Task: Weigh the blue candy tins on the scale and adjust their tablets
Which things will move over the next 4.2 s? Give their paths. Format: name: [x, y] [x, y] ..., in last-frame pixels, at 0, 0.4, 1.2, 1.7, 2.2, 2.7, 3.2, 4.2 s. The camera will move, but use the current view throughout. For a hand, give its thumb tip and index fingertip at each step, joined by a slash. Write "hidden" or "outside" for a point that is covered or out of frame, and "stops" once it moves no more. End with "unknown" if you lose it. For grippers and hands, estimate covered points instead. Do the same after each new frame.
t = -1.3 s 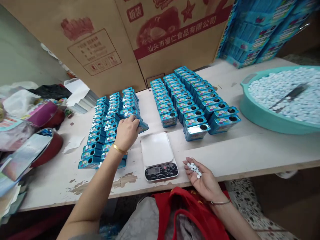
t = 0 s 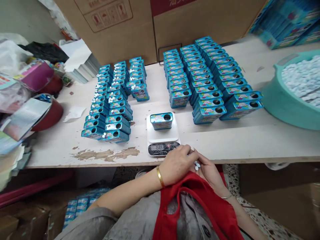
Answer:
blue candy tin: [162, 121] [162, 121] [167, 118] [163, 116] [154, 119] stops
handful of white tablets: [197, 165] [185, 146] [182, 132] [186, 132] [193, 134] [184, 135] [182, 135] [180, 140]
left hand: [195, 161]/[194, 158] [164, 129]/[151, 110] [163, 129]/[175, 125] [163, 123]/[159, 114] [141, 122]/[144, 111] [131, 131]/[137, 125] [142, 137]/[137, 129] [174, 140]/[176, 141]
right hand: [193, 151]/[191, 149] [185, 137]/[182, 134] [180, 120]/[180, 115] [186, 123]/[186, 120] [192, 128]/[192, 124] [184, 129]/[183, 125] [183, 129]/[180, 124] [179, 131]/[175, 126]

